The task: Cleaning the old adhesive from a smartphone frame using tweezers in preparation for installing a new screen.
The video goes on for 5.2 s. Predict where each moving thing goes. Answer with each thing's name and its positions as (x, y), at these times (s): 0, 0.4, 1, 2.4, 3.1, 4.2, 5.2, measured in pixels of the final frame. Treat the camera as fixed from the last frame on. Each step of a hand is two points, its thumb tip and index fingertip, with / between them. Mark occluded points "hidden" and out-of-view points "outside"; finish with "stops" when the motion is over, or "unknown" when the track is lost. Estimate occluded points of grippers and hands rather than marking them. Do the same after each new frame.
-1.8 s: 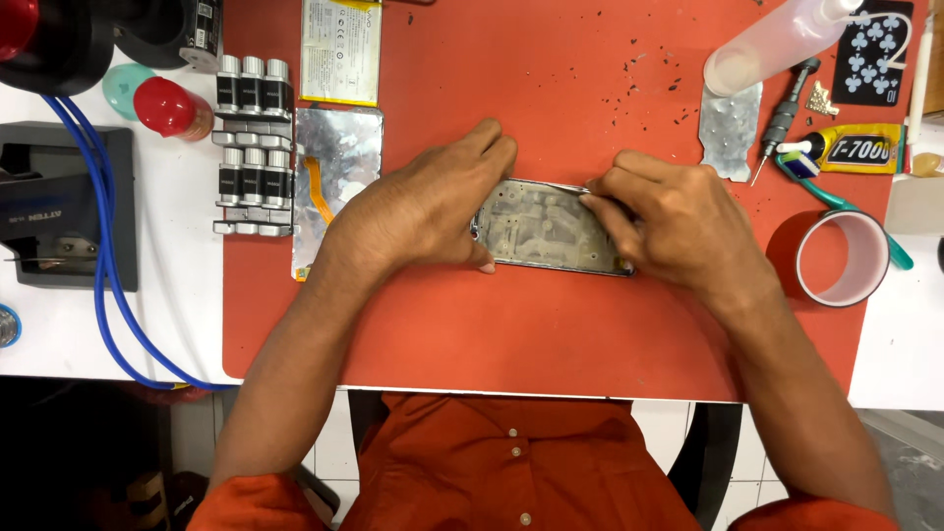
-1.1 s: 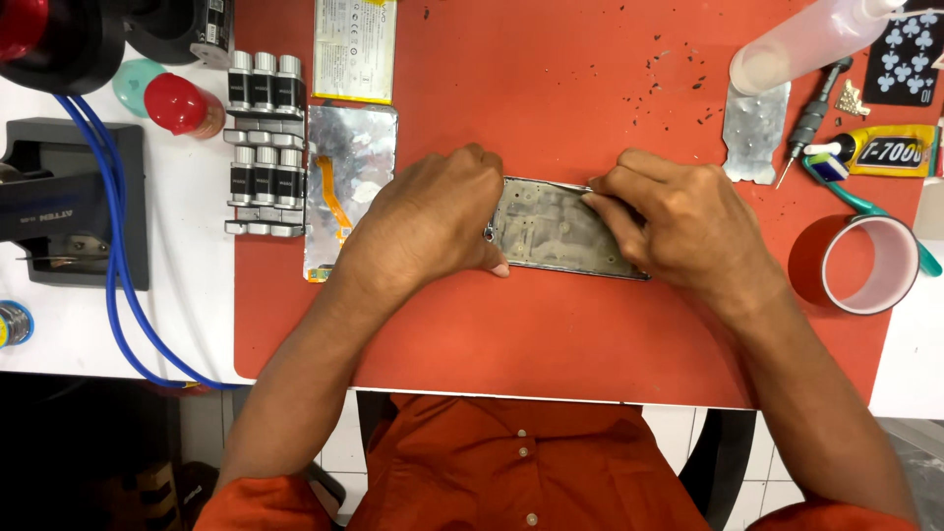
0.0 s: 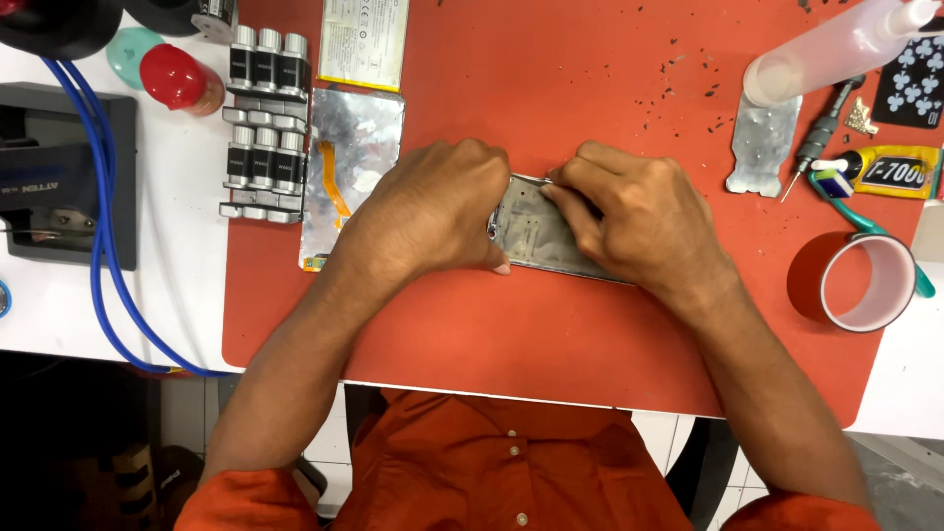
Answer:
metal smartphone frame: (566, 229) (567, 228) (580, 226) (581, 216) (581, 215) (581, 213) (583, 202)
metal tweezers: (540, 180) (546, 182) (632, 180) (624, 170) (637, 164) (589, 168) (593, 162)
left hand: (503, 275)/(476, 203) (505, 275)/(477, 198) (511, 272)/(502, 171) (512, 268)/(502, 168) (512, 271)/(502, 168) (511, 269)/(501, 166) (517, 264)/(485, 164)
right hand: (554, 184)/(562, 188) (560, 183)/(564, 182) (587, 179)/(577, 159) (600, 157)/(578, 161) (578, 168)/(597, 147) (590, 166)/(598, 156) (598, 154)/(605, 154)

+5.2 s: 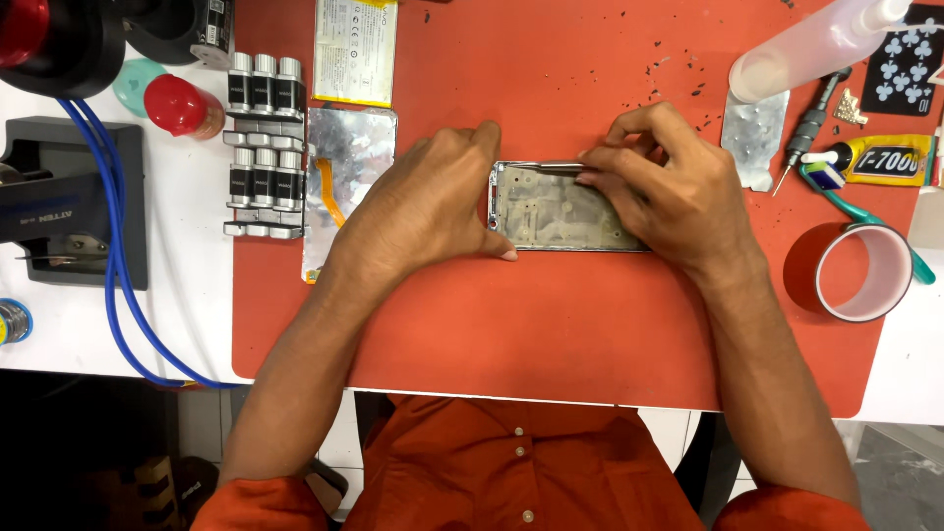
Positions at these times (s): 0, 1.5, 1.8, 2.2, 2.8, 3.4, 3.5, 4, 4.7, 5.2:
metal tweezers: (578, 168) (593, 163) (589, 164) (585, 165) (596, 155) (631, 182) (632, 188) (650, 205) (594, 196) (625, 174)
left hand: (510, 270)/(474, 174) (505, 268)/(478, 179) (506, 267)/(477, 177) (504, 267)/(477, 177) (525, 230)/(479, 169) (544, 173)/(534, 193) (555, 178)/(535, 195) (559, 212)/(540, 215) (547, 183)/(550, 192) (578, 164)/(601, 159)
right hand: (583, 160)/(589, 160) (590, 159)/(611, 151) (601, 152)/(615, 159) (630, 138)/(634, 179) (609, 140)/(586, 140) (580, 176)/(589, 172) (583, 176)/(590, 179) (583, 202)/(617, 222) (580, 199)/(612, 197) (615, 160)/(619, 151)

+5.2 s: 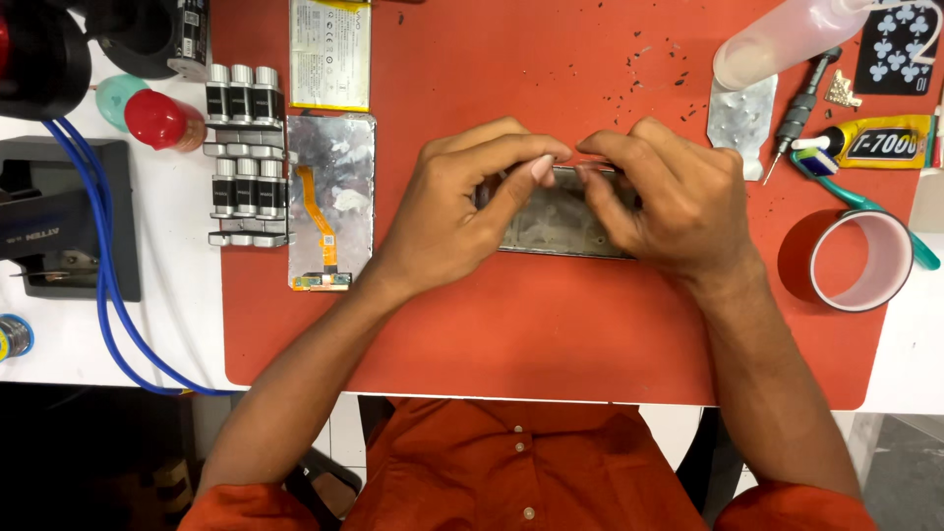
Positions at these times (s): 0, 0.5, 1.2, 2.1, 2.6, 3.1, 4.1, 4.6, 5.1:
metal tweezers: (602, 168) (578, 178) (659, 114) (554, 190) (550, 190) (536, 190) (574, 174) (561, 166) (546, 164)
left hand: (546, 161)/(571, 155) (538, 191)/(587, 150) (474, 267)/(475, 166) (479, 267)/(474, 173) (479, 270)/(471, 175) (480, 272)/(472, 175) (493, 221)/(472, 172) (491, 238)/(467, 169) (508, 152)/(500, 159)
right hand: (592, 154)/(595, 145) (593, 153)/(588, 152) (610, 117)/(661, 97) (537, 179)/(517, 181) (535, 178)/(512, 182) (532, 177)/(512, 183) (551, 153)/(523, 163) (554, 150)/(516, 157) (549, 159)/(539, 152)

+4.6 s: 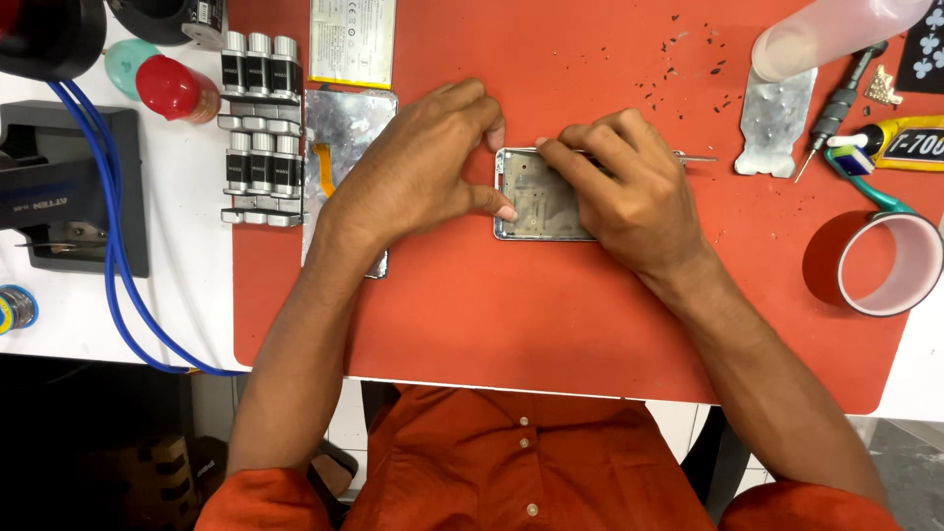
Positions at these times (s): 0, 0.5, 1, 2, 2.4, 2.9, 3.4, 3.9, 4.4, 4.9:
metal smartphone frame: (571, 198) (572, 198) (580, 197) (577, 232) (568, 238) stops
metal tweezers: (593, 153) (578, 151) (637, 151) (654, 220) (653, 148) (603, 150) (604, 144) (594, 136) (598, 131) (647, 130)
left hand: (511, 226)/(491, 153) (542, 136)/(532, 143) (564, 126)/(534, 138) (524, 209)/(520, 134) (557, 211)/(499, 160) (540, 171)/(553, 148) (572, 226)/(531, 166) (573, 217)/(532, 168) stops
right hand: (587, 137)/(546, 142) (582, 145)/(572, 137) (590, 173)/(610, 135) (623, 238)/(637, 215) (637, 158)/(614, 116) (613, 150)/(614, 148) (615, 143)/(611, 148) (626, 129)/(607, 129) (624, 119)/(605, 124) (625, 127)/(600, 125)

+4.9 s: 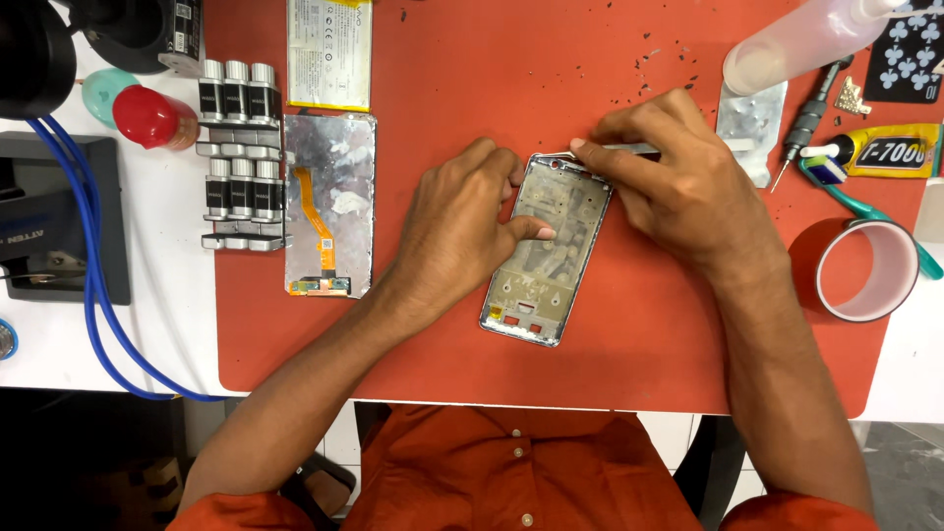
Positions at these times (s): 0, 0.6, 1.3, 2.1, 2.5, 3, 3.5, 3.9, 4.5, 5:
metal tweezers: (622, 149) (631, 147) (606, 157) (621, 156) (611, 158) (615, 155) (601, 149) (582, 168) (596, 184) (604, 180)
left hand: (556, 235)/(517, 191) (556, 234)/(515, 190) (554, 237)/(514, 189) (552, 236)/(515, 185) (551, 238)/(512, 187) (545, 232)/(511, 183) (555, 211)/(511, 177) (557, 175)/(561, 175) (562, 189)/(582, 191) (548, 175)/(560, 177)
right hand: (601, 146)/(576, 144) (611, 148)/(583, 138) (606, 156)/(618, 146) (624, 155)/(627, 138) (648, 130)/(658, 154) (636, 133)/(640, 145) (600, 162)/(595, 124) (605, 170)/(599, 179) (603, 186)/(640, 217) (583, 186)/(630, 198)

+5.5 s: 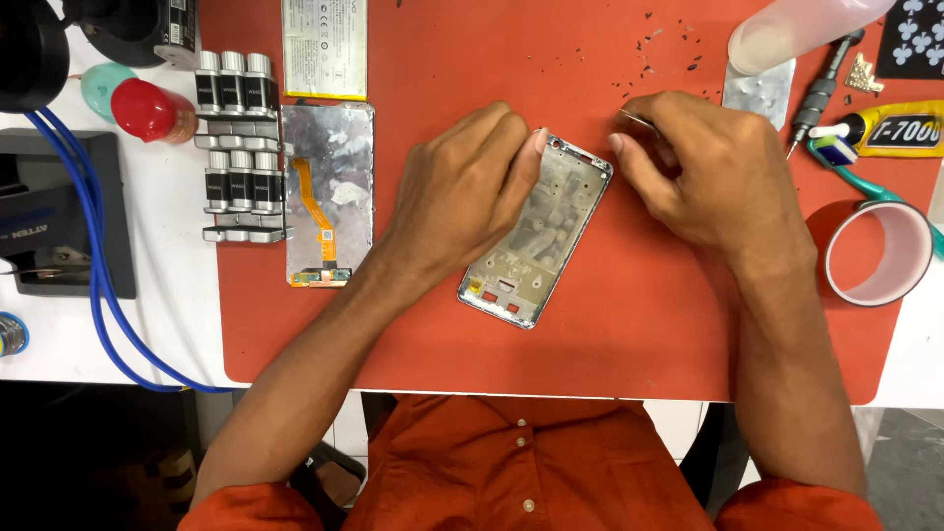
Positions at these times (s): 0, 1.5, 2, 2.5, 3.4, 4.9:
metal smartphone frame: (537, 230) (547, 173) (558, 216) (568, 215) (569, 203) (563, 203)
metal tweezers: (640, 121) (664, 110) (594, 167) (594, 174) (543, 184) (535, 181)
left hand: (539, 137)/(505, 165) (509, 245)/(527, 105) (527, 261)/(532, 158) (499, 272)/(527, 175) (504, 263)/(482, 172) (505, 265)/(476, 174)
right hand: (625, 134)/(631, 123) (646, 122)/(640, 68) (586, 166)/(583, 159) (586, 174)/(588, 162) (557, 181)/(570, 193) (545, 174)/(551, 180)

